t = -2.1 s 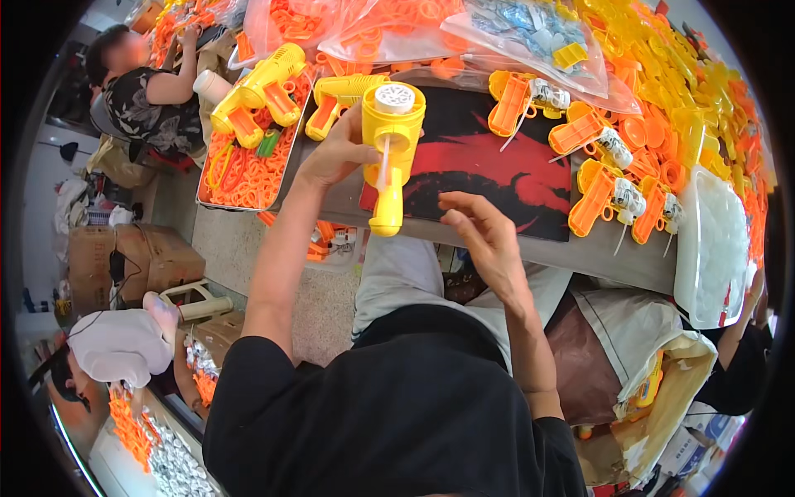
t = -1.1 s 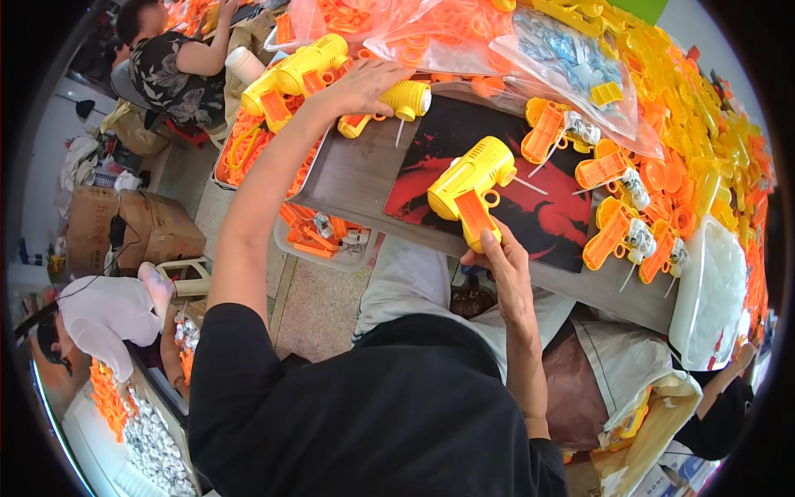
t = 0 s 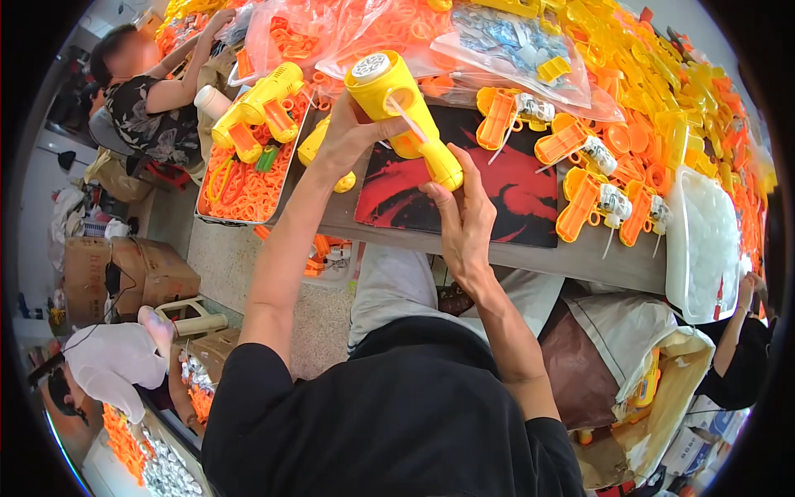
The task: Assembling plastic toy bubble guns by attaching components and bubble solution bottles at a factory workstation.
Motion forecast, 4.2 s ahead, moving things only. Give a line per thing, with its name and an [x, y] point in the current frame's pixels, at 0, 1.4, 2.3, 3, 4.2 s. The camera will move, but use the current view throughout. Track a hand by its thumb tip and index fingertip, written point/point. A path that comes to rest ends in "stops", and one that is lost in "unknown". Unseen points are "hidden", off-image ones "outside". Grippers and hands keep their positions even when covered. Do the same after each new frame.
yellow toy bubble gun: [395, 109] [426, 171] [423, 162] [338, 91] [338, 92]
yellow gun shell half: hidden outside outside outside [481, 104]
yellow gun body shell half: hidden hidden outside outside [484, 103]
orange gun grip insert: hidden outside outside outside [493, 155]
left hand: [408, 127]/[402, 88] [442, 193]/[423, 147] [437, 192]/[415, 123] [329, 102]/[344, 70] [474, 136]/[478, 81]
right hand: [432, 183]/[451, 146] [456, 229]/[480, 193] [450, 228]/[473, 190] [470, 204]/[470, 191] [508, 194]/[533, 161]

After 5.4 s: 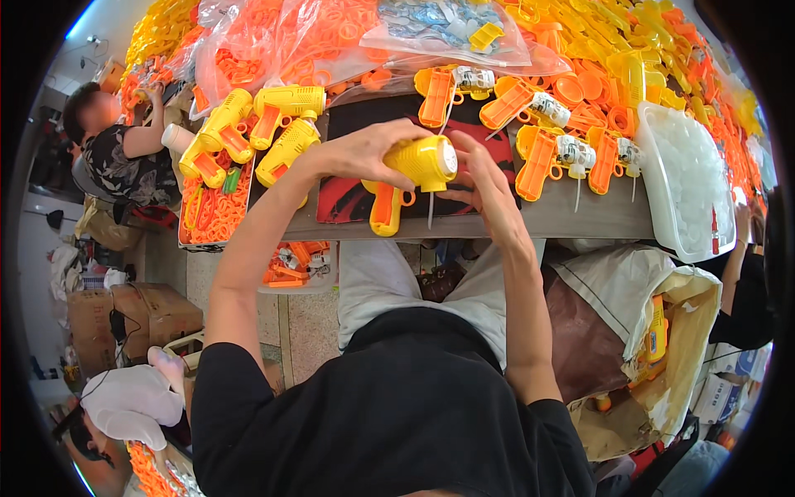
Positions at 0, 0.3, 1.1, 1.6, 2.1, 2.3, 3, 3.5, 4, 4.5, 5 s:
yellow gun shell half: [410, 162] [428, 170] [420, 165] [280, 162] [358, 107] stops
yellow gun shell half: outside outside outside outside outside outside outside outside outside [428, 55] [401, 135]
yellow gun body shell half: [412, 164] [409, 177] [372, 178] [392, 153] [392, 153] [391, 143] [390, 162] stops
orange gun grip insert: [385, 205] [377, 194] [371, 193] [384, 176] [384, 176] [385, 167] [387, 183] stops
white bubble motor with tube: [445, 158] [444, 160] [442, 167] [433, 163] [432, 159] [433, 155] [429, 160] [430, 167] [435, 157] stops
small orange ring trigger: [407, 198] [402, 192] [397, 192] [403, 182] [403, 182] [404, 179] [408, 190] [407, 190] [404, 180] stops
left hand: [406, 191]/[434, 137] [411, 185]/[456, 157] [401, 174]/[429, 155] [281, 185]/[249, 176] [350, 137]/[350, 111] [367, 168]/[378, 140] [383, 28]/[380, 20] outside outside [418, 126]/[422, 21] [410, 165]/[425, 101]
right hand: [470, 153]/[453, 137] [455, 166]/[445, 150] [442, 174]/[436, 155] [451, 171]/[461, 143] [461, 165]/[466, 141] [443, 159]/[458, 128] [432, 171]/[433, 143] [432, 185]/[435, 152] [465, 167]/[473, 133] [487, 95]/[454, 101] [472, 171]/[479, 140]

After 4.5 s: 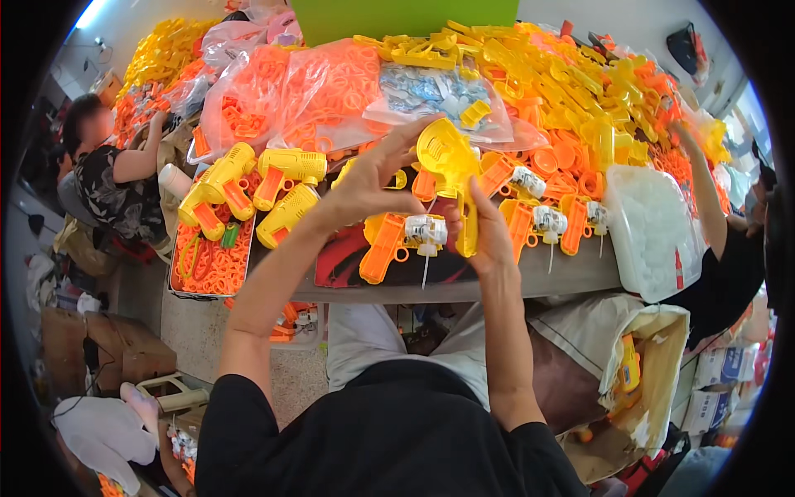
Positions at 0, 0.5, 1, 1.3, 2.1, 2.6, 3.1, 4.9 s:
yellow gun shell half: [450, 162] [410, 219] [428, 233] [431, 229] [432, 234] [432, 232] [431, 231] [430, 241]
yellow gun body shell half: [379, 227] [379, 227] [393, 246] [393, 242] [392, 248] [390, 247] [391, 246] [427, 225]
orange gun grip insert: [381, 248] [381, 248] [377, 262] [377, 260] [372, 265] [371, 262] [370, 260] [393, 259]
left hand: [427, 214]/[437, 115] [406, 238]/[424, 181] [409, 253]/[434, 207] [403, 241]/[429, 205] [396, 248]/[425, 216] [397, 250]/[421, 216] [393, 250]/[423, 218] [400, 249]/[381, 214]
right hand: [478, 178]/[449, 182] [458, 242]/[465, 214] [435, 254]/[443, 199] [433, 255]/[443, 199] [430, 256]/[436, 206] [429, 256]/[437, 210] [429, 259]/[435, 213] [437, 261]/[448, 227]

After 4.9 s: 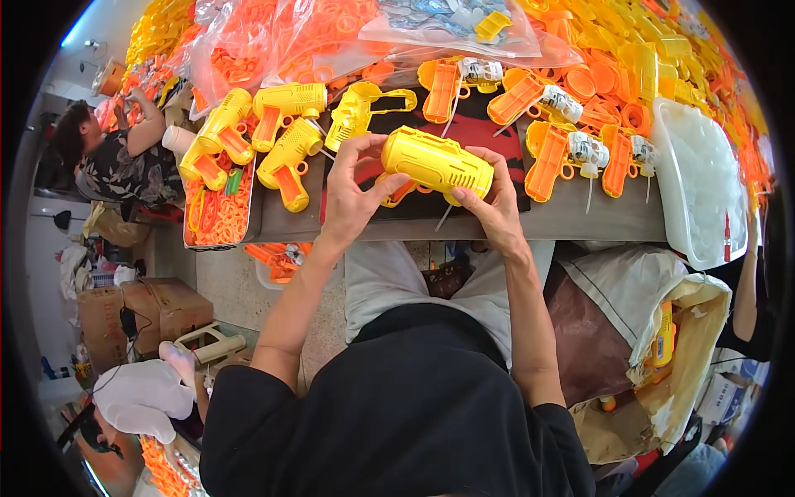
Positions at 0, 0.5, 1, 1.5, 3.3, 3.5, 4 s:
yellow gun shell half: [432, 166] [431, 175] [437, 176] [438, 182] [404, 126] [370, 136] [354, 153]
yellow gun body shell half: [437, 149] [436, 155] [441, 158] [442, 165] [419, 118] [374, 138] [367, 141]
orange gun grip insert: [396, 190] [394, 199] [395, 203] hidden [422, 178] [410, 178] [410, 180]
white bubble motor with tube: hidden hidden hidden hidden [422, 90] [366, 82] [323, 133]
left hand: [406, 178]/[384, 140] [416, 184]/[393, 140] [420, 190]/[423, 142] [434, 198]/[424, 150] [430, 160]/[413, 82] [382, 148]/[368, 90] [371, 185]/[373, 111]
right hand: [451, 191]/[465, 152] [451, 197]/[462, 159] [454, 204]/[467, 161] [455, 211]/[468, 163] [468, 141]/[482, 92] [447, 182]/[447, 144] [443, 199]/[449, 161]

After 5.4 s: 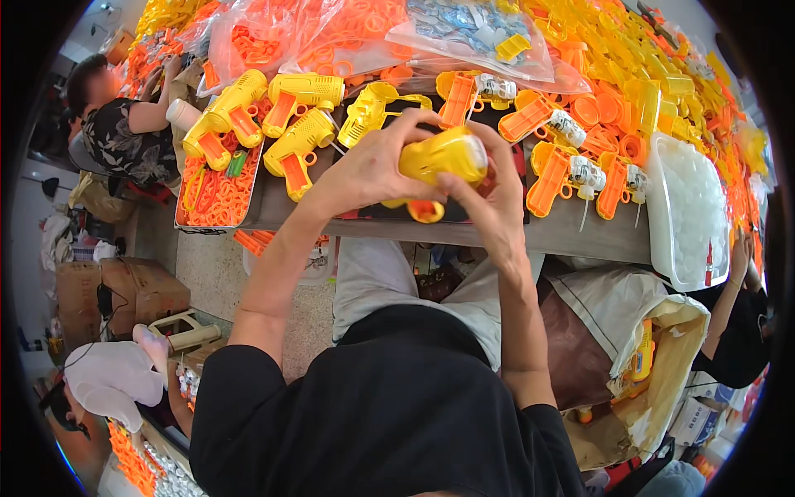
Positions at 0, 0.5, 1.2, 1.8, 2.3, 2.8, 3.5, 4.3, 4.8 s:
yellow gun shell half: [435, 159] [433, 166] [436, 175] [401, 168] [403, 143] [452, 166] [425, 168] [281, 48] [330, 1]
yellow gun body shell half: [437, 149] [439, 156] [440, 157] [411, 153] [418, 138] [430, 173] [409, 171] [406, 156] [406, 156]
orange gun grip insert: [424, 209] hidden hidden [447, 195] [439, 185] [403, 197] [390, 191] [400, 179] [400, 179]
white bubble motor with tube: [476, 154] hidden hidden [375, 131] [386, 115] hidden hidden [454, 169] [456, 177]
left hand: [439, 200]/[435, 125] [447, 195]/[426, 142] [423, 191]/[435, 101] [409, 193]/[405, 103] [414, 169]/[413, 105] [448, 188]/[477, 140] [440, 183]/[477, 172] [272, 75]/[255, 79] [321, 25]/[304, 30]
right hand: [443, 179]/[473, 127] [458, 193]/[495, 129] [445, 206]/[463, 139] [465, 213]/[473, 165] [449, 214]/[464, 177] [486, 157]/[471, 145] [466, 179]/[455, 165] [480, 168]/[482, 152] [506, 192]/[499, 192]

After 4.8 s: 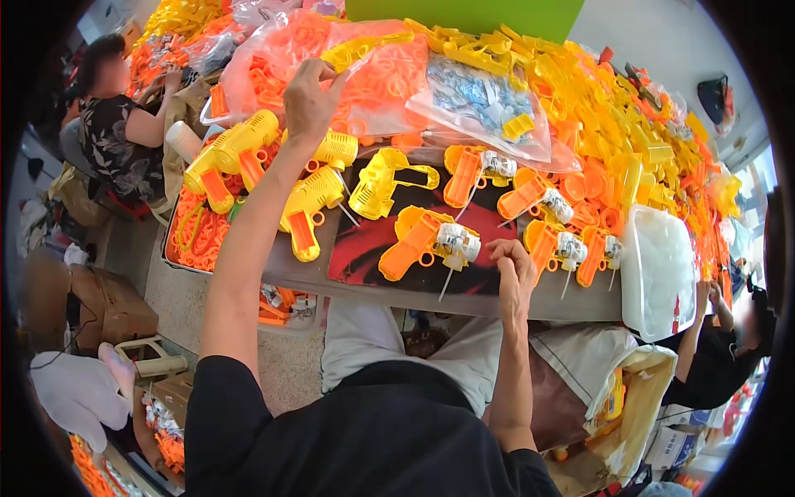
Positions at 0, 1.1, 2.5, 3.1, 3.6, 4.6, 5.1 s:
yellow gun body shell half: [416, 226] [432, 202] [491, 244] [552, 326] [577, 325] hidden hidden
orange gun grip insert: [409, 247] [424, 237] hidden [430, 209] stops
white bubble motor with tube: [457, 244] [463, 222] [487, 226] [487, 226] [487, 226] [487, 226] [475, 228]
small orange ring trigger: [426, 258] [440, 250] [474, 283] [400, 265] [397, 258] hidden hidden
left hand: [346, 74]/[329, 75] [417, 207]/[424, 197] [465, 287]/[462, 276] [397, 245]/[397, 242] [400, 258]/[397, 252] [414, 235]/[413, 226] [442, 237]/[434, 223]
right hand: [501, 260]/[495, 259] [453, 239]/[471, 204] [508, 253]/[513, 232] [546, 342]/[554, 337] [579, 313]/[583, 310] [554, 302]/[566, 295] [479, 263]/[496, 237]

